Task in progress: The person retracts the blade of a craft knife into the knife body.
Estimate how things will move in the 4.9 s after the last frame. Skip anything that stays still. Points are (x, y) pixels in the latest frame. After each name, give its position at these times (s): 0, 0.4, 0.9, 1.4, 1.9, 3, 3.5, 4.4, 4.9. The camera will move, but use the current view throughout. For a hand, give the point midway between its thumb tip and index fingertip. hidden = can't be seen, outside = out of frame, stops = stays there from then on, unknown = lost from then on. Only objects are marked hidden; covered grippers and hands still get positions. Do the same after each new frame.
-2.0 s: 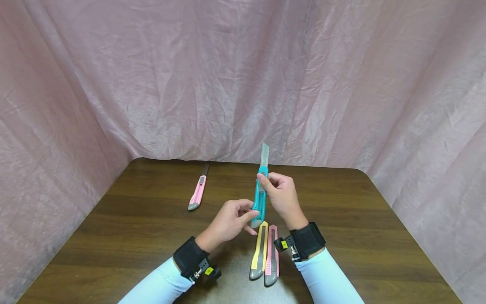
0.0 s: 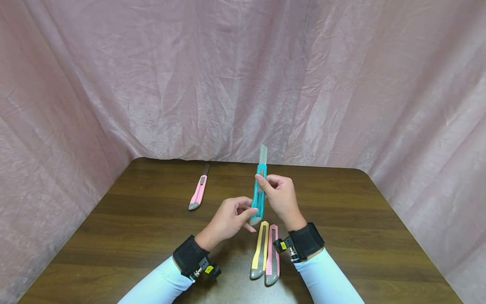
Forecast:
right hand: (256, 183) (256, 182) (254, 182) (252, 182) (254, 185) (250, 185) stops

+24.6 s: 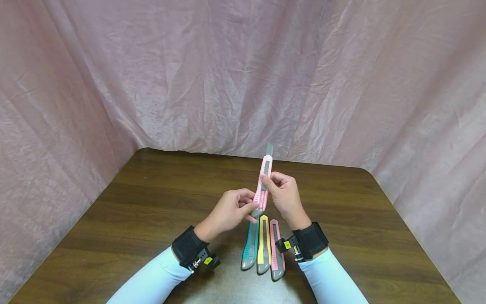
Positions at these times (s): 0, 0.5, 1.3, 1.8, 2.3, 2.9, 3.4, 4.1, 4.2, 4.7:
right hand: (258, 177) (258, 179) (258, 181) (257, 183) (256, 185) (254, 187) stops

